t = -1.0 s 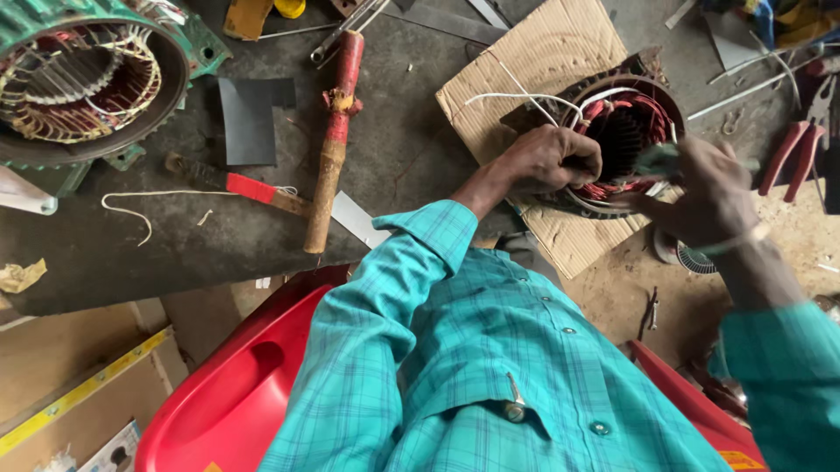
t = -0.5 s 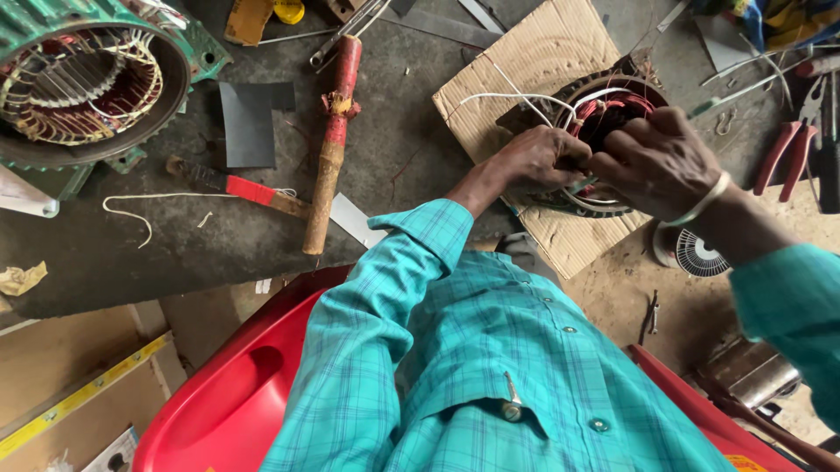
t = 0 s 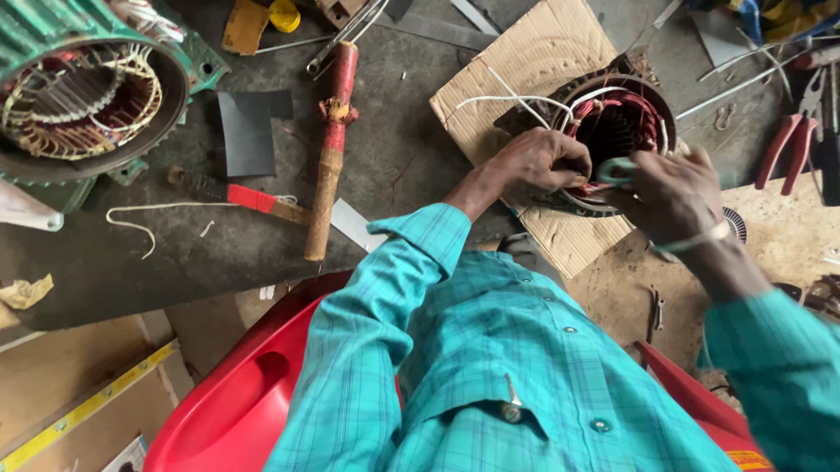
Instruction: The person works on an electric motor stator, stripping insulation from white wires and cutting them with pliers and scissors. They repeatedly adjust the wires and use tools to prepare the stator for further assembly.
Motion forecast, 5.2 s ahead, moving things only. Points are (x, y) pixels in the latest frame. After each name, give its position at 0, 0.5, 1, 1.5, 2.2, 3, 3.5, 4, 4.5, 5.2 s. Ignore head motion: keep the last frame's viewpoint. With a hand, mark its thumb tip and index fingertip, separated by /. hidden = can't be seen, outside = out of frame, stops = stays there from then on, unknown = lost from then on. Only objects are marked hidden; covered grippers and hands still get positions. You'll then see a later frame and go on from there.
green-handled scissors: (622, 172) (597, 208) (661, 183) (603, 171) (645, 162) (642, 173) (590, 202) (629, 207) (603, 195) (640, 212)
left hand: (580, 186)/(584, 173) (585, 176)/(590, 167) (581, 175)/(584, 165) (579, 176)/(586, 164) (581, 169)/(587, 159) (573, 159)/(579, 150) (573, 170)/(585, 161) (560, 175)/(568, 171) (559, 177)/(567, 172) (554, 171)/(563, 166)
right hand: (599, 200)/(630, 185) (610, 171)/(597, 188) (615, 170)/(623, 165) (595, 200)/(617, 171) (609, 172)/(628, 171) (600, 174)/(627, 156) (594, 181)/(588, 196) (592, 182)/(620, 182) (571, 210)/(603, 180) (604, 195)/(622, 206)

